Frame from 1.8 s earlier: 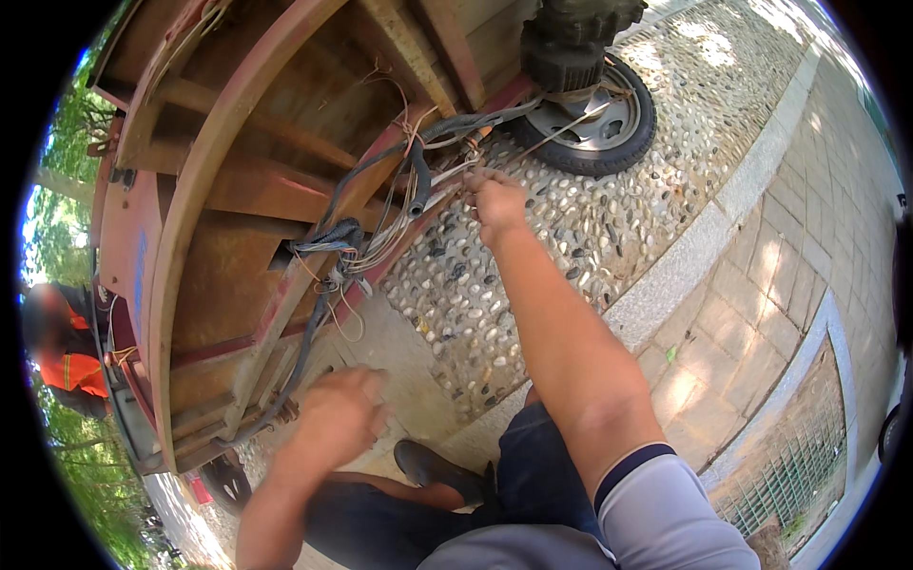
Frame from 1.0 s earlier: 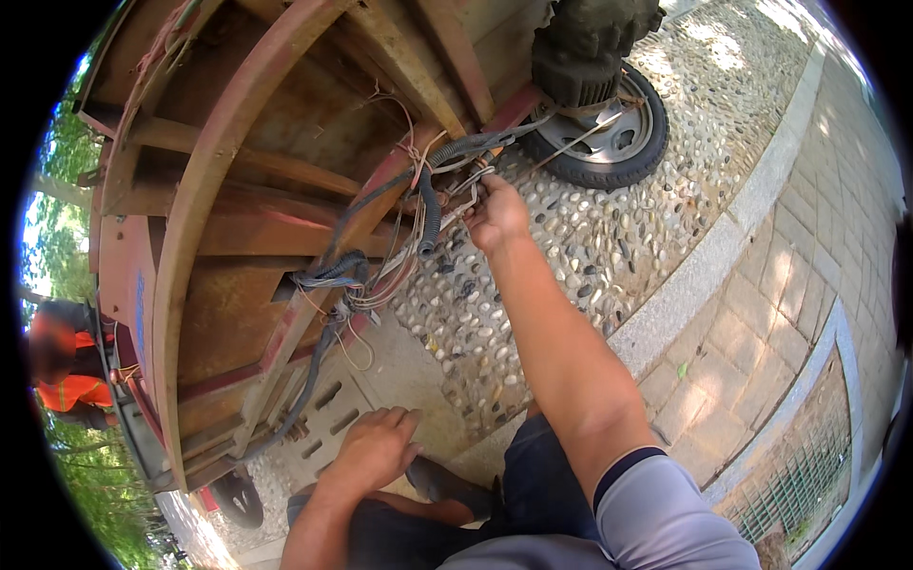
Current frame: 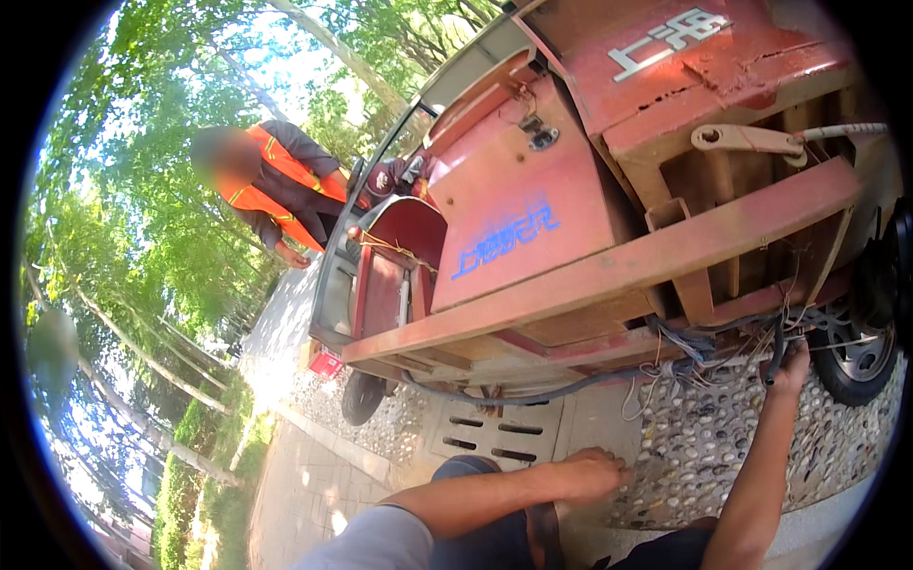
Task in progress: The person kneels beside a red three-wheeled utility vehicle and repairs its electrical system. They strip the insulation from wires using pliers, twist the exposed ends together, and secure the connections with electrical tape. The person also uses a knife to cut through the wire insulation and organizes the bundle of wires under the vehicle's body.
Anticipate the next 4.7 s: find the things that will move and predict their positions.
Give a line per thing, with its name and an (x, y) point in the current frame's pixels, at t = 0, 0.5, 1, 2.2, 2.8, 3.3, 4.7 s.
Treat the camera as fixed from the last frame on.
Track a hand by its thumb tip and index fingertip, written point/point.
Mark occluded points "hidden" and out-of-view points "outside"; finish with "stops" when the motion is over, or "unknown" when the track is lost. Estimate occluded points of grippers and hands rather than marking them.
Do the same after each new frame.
right hand: (797, 333)/(792, 326) (798, 337)/(792, 328) (787, 333)/(780, 329) (785, 324)/(784, 328) (782, 333)/(777, 332) (784, 331)/(783, 332) (790, 343)/(785, 348)

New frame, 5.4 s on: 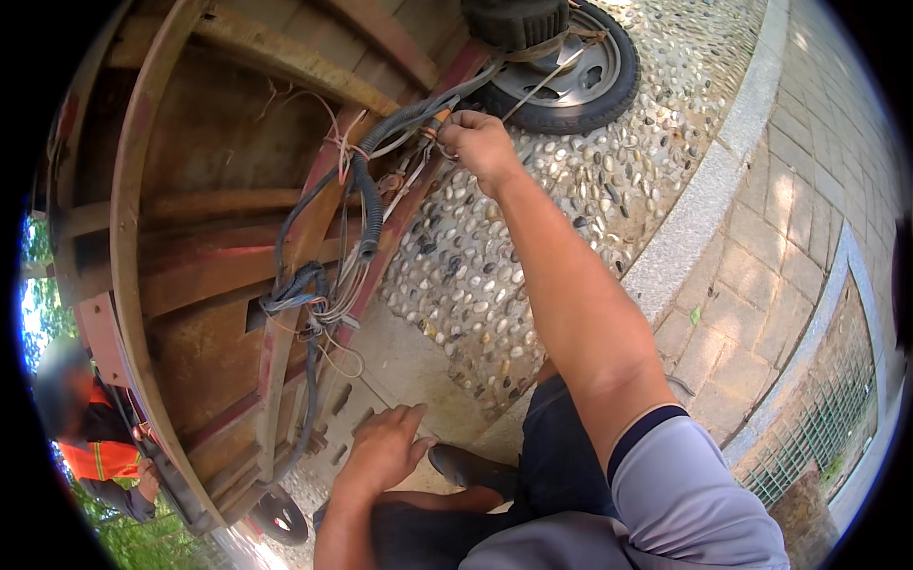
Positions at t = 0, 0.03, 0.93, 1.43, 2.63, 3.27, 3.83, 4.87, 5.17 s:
right hand: (441, 136)/(434, 133) (441, 135)/(434, 133) (427, 157)/(425, 158) (433, 142)/(433, 145) (439, 145)/(443, 149) (432, 150)/(433, 154) (445, 145)/(450, 151) stops

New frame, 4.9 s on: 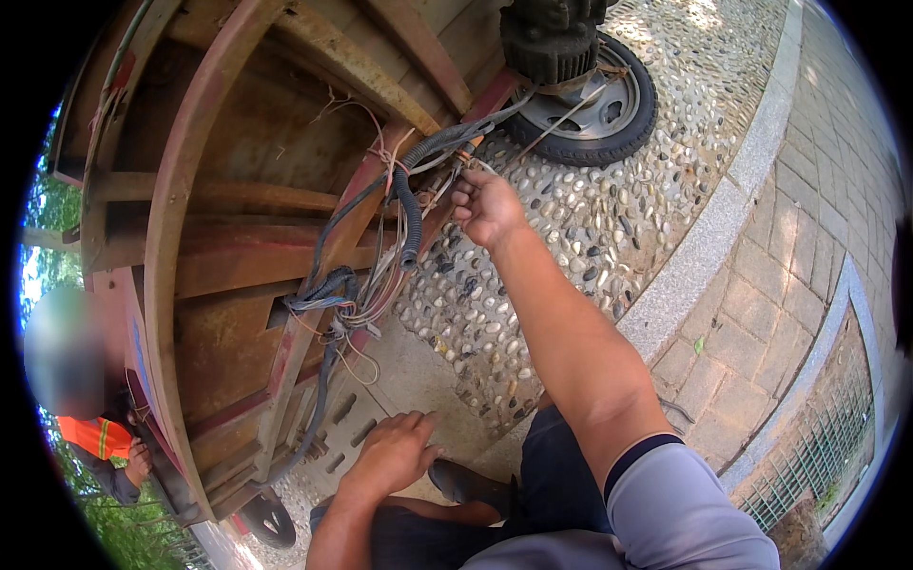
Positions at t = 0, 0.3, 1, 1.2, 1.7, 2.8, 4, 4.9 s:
white tie strip: (462, 165) (466, 166) (472, 163) (473, 172) (471, 166) hidden (476, 171) (485, 169)
left hand: (440, 450)/(434, 416) (441, 451)/(434, 417) (442, 453)/(436, 417) (433, 455)/(428, 423) (446, 447)/(440, 420) (455, 445)/(449, 421) (445, 451)/(445, 418) (458, 443)/(458, 413)
right hand: (466, 170)/(470, 175) (469, 169)/(472, 175) (472, 177)/(468, 182) (463, 178)/(460, 186) (472, 175)/(470, 179) (484, 158)/(471, 154) (491, 161)/(493, 171) (503, 168)/(512, 177)

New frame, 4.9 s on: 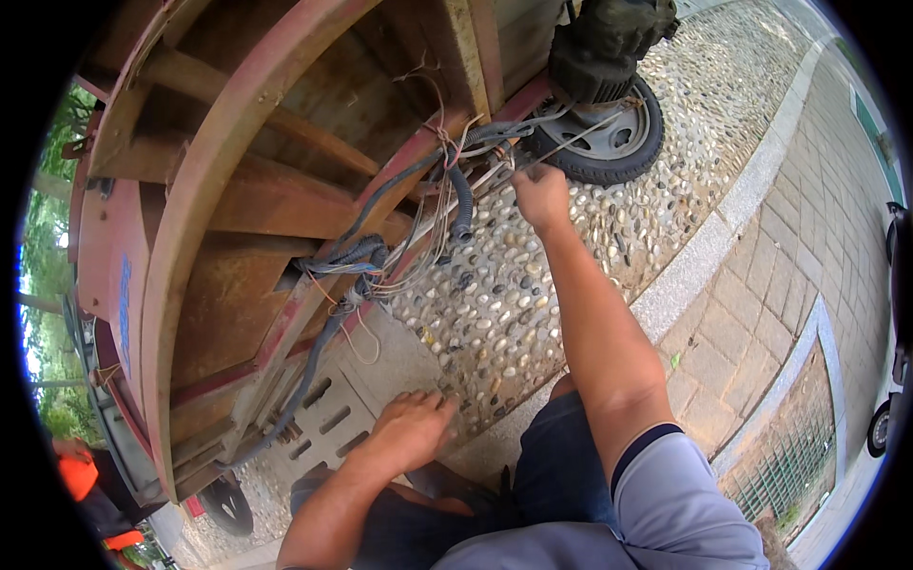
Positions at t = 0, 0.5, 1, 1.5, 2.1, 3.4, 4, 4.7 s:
white tie strip: (499, 171) (489, 170) (484, 185) (436, 272) (458, 298) (485, 259) (440, 292) (424, 302)
left hand: (449, 434)/(450, 403) (453, 433)/(455, 400) (457, 440)/(457, 408) (468, 377)/(458, 345) (456, 324)/(447, 318) (503, 403)/(492, 381) (486, 357)/(480, 311) (466, 382)/(449, 361)
right hand: (518, 172)/(523, 182) (508, 167)/(505, 172) (496, 177)/(493, 184) (478, 270)/(478, 264) (477, 295)/(479, 276) (541, 227)/(525, 213) (549, 333)/(536, 332) (449, 320)/(450, 316)

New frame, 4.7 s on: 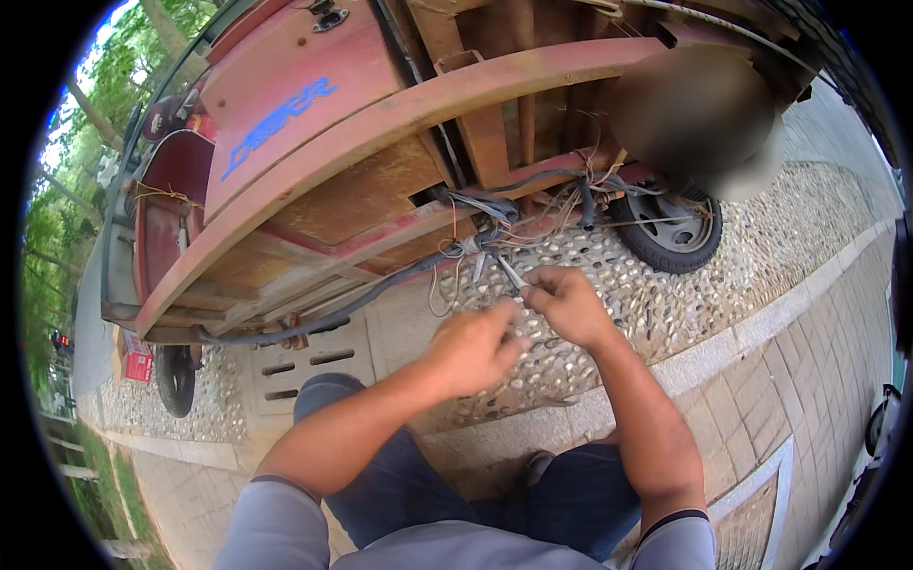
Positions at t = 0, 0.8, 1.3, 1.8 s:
white tie strip: (511, 274) (545, 247) (458, 222) (523, 151)
left hand: (520, 346)/(511, 326) (500, 262)/(492, 245) (506, 261)/(499, 260) (493, 249)/(494, 239)
right hand: (525, 295)/(523, 295) (601, 270)/(608, 268) (490, 290)/(466, 277) (491, 205)/(497, 177)

